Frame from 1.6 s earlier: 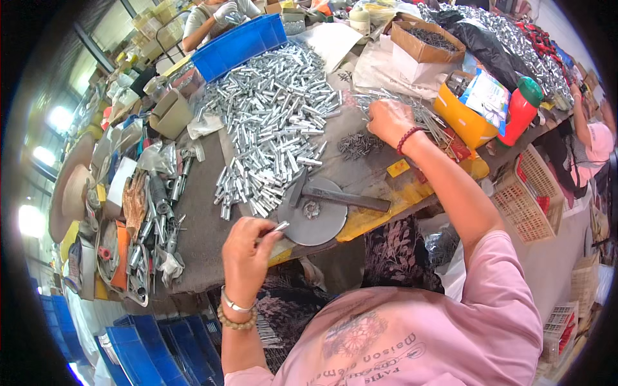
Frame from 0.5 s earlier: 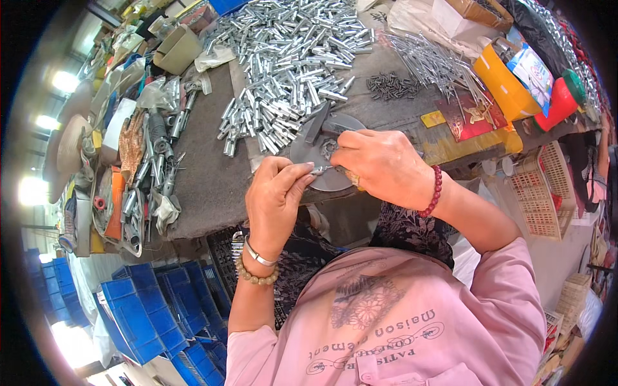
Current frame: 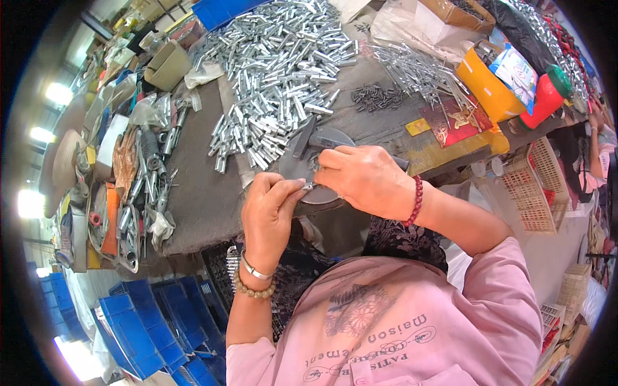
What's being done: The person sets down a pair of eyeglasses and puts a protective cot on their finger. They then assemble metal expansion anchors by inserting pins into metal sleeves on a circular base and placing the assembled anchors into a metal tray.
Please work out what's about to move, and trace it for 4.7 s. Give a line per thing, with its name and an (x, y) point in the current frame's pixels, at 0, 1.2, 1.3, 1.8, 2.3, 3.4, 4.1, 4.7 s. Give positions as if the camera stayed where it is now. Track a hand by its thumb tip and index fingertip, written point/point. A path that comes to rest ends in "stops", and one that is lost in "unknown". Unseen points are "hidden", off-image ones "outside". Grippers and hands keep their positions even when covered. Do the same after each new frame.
thin silver metal rod: (315, 184) hidden hidden hidden hidden hidden (329, 197) (321, 227)
dark-handled hammer: (328, 143) (328, 143) (328, 143) (328, 143) (328, 143) (339, 168) (344, 147) (344, 147)
left hand: (301, 192)/(299, 183) (301, 192)/(299, 184) (302, 191)/(299, 185) (302, 189)/(298, 180) (302, 189)/(298, 180) (302, 188)/(299, 179) (294, 191)/(292, 173) (302, 212)/(279, 189)
right hand: (337, 181)/(327, 175) (331, 175)/(324, 168) (331, 176)/(323, 168) (324, 175)/(319, 170) (322, 182)/(319, 176) (380, 183)/(345, 166) (357, 208)/(348, 196) (342, 248)/(328, 234)

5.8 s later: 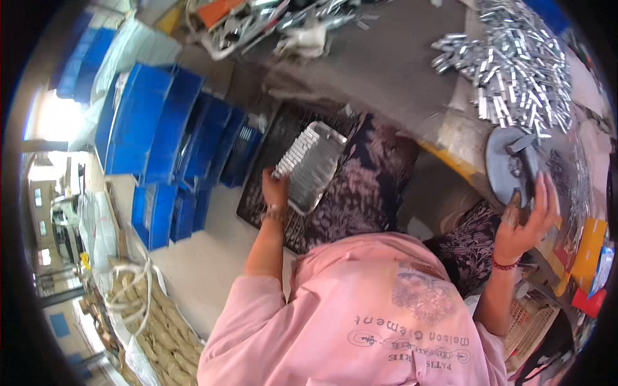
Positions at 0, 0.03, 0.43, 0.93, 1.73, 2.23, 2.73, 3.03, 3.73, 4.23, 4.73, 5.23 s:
silver metal sleeve: hidden hidden hidden hidden hidden hidden hidden hidden hidden (414, 46) (416, 61) (469, 148)
left hand: (284, 178)/(270, 173) (282, 178)/(266, 172) (266, 98)/(242, 78) (350, 55)/(331, 30) (343, 56)/(330, 34) (374, 62)/(353, 34) (384, 70)/(362, 38) (379, 72)/(364, 38) (430, 42)/(430, 33) (410, 47)/(410, 36) (426, 55)/(429, 39) (466, 143)/(469, 136)
right hand: (517, 190)/(538, 171) (515, 192)/(536, 171) (533, 230)/(557, 216) (544, 244)/(562, 236) (538, 240)/(554, 227) (547, 237)/(563, 228) (549, 239)/(570, 229) (547, 242)/(569, 227) (549, 235)/(568, 222) (550, 235)/(568, 223) (562, 188)/(568, 185) (560, 174)/(560, 174)

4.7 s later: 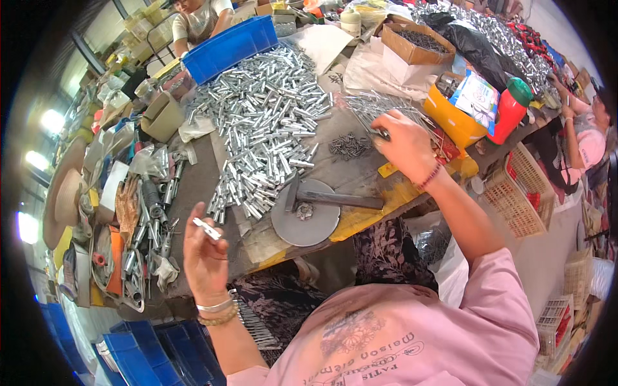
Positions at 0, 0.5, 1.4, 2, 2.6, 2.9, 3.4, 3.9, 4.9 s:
silver metal sleeve: (207, 229) (279, 232) (295, 234) stops
thin silver metal rod: hidden (364, 123) (311, 215) (316, 226) stops
left hand: (203, 225)/(203, 202) (273, 233)/(272, 226) (294, 239)/(291, 231) (296, 240)/(293, 231) stops
right hand: (380, 138)/(383, 128) (376, 127)/(378, 124) (319, 218)/(316, 207) (336, 230)/(330, 222) (339, 227)/(328, 219) stops

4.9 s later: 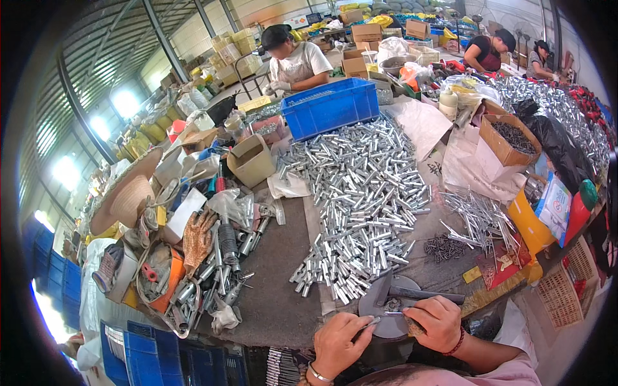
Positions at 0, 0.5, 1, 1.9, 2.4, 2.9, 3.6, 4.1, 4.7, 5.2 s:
right hand: (412, 323)/(407, 311) (412, 324)/(406, 311) (413, 324)/(407, 311) (412, 323)/(407, 311) (411, 322)/(406, 311) (416, 310)/(408, 306) (403, 318)/(397, 315) (429, 260)/(431, 261) (402, 303)/(400, 292) (394, 319)/(392, 309)

